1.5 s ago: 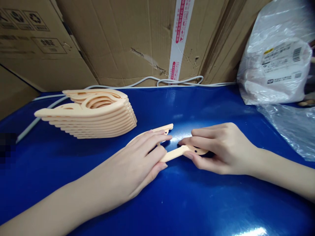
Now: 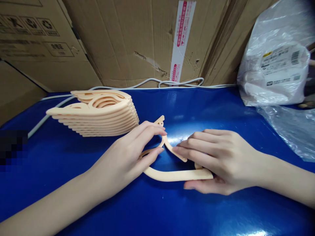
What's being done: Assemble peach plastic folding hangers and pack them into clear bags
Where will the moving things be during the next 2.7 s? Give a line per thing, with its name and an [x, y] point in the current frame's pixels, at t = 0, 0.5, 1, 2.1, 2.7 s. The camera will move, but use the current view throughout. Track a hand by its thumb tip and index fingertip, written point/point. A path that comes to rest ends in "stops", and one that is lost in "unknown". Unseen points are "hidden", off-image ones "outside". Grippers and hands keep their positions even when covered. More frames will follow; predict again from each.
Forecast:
peach plastic folding hanger: [166, 169] [161, 168] [163, 159] [163, 153] [173, 151]
left hand: [159, 147]/[167, 137] [161, 148]/[167, 139] [163, 153]/[168, 145] [148, 142]/[169, 143] [167, 166]/[171, 131]
right hand: [183, 187]/[175, 152] [183, 185]/[171, 177] [184, 161]/[174, 163] [186, 147]/[176, 141] [180, 183]/[167, 134]

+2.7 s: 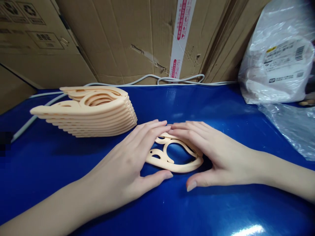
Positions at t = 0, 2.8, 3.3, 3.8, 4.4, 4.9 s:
peach plastic folding hanger: [175, 153] [87, 100] [86, 100] [84, 96] stops
left hand: [167, 169]/[172, 132] [60, 105]/[76, 59] [56, 98]/[74, 59] unknown
right hand: [183, 189]/[167, 135] [179, 150]/[165, 127] [179, 150]/[165, 127] [180, 151]/[167, 127] [235, 127]/[220, 109] unknown

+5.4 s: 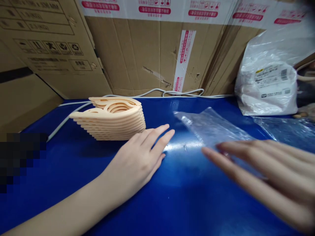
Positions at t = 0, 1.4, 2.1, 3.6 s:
clear plastic bag: [217, 134] [208, 149] [207, 169] [204, 161]
left hand: [161, 149]/[172, 131] [162, 154]/[172, 142] [172, 180]/[170, 139] [177, 199]/[180, 141]
right hand: [239, 180]/[211, 159] [208, 195]/[189, 192] [212, 130]/[217, 131] [196, 168]/[181, 133]

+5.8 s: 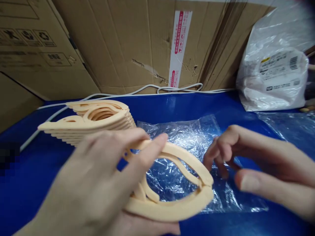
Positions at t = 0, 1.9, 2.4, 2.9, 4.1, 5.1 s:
peach plastic folding hanger: [166, 180] [229, 142] [229, 143] [190, 144] [166, 145] [168, 145]
clear plastic bag: [197, 164] [194, 174] [196, 174] [195, 177] [198, 181] [197, 181]
left hand: [163, 209]/[162, 135] [168, 219]/[172, 148] [168, 223]/[171, 150] [170, 226]/[175, 158] [176, 233]/[182, 164] [166, 198]/[179, 168]
right hand: [223, 179]/[227, 166] [232, 153]/[212, 121] [233, 153]/[217, 114] [208, 153]/[198, 115] [200, 149]/[189, 122] [206, 153]/[190, 128]

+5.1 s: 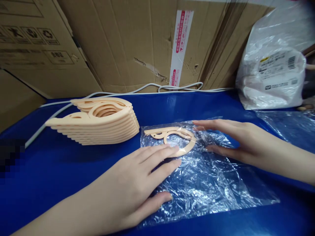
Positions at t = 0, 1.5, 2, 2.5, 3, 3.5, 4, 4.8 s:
peach plastic folding hanger: [96, 112] [96, 112] [96, 112] [98, 111] [96, 107] [174, 176] [180, 161] [193, 176]
left hand: [169, 190]/[181, 162] [163, 178]/[177, 172] [146, 168]/[170, 160] [104, 119]/[99, 90] [106, 115]/[93, 89] [193, 229]/[165, 146] [179, 193]/[171, 132] [198, 224]/[183, 145]
right hand: [207, 148]/[191, 125] [210, 151]/[193, 125] [210, 142]/[195, 121] [219, 160]/[199, 123] [219, 153]/[201, 119] [204, 176]/[188, 138] [210, 160]/[192, 128] unknown

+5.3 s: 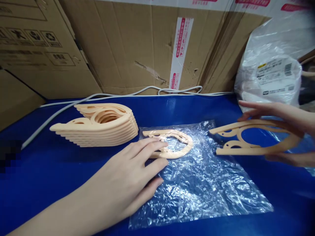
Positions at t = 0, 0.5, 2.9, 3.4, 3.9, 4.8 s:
peach plastic folding hanger: [204, 176] [212, 172] [174, 194] stops
peach plastic folding hanger: [97, 117] [97, 117] [97, 117] [97, 117] [97, 118] [162, 146]
clear plastic bag: [194, 177] [193, 177] [202, 189] stops
left hand: [160, 174]/[166, 168] [165, 184]/[175, 156] unknown

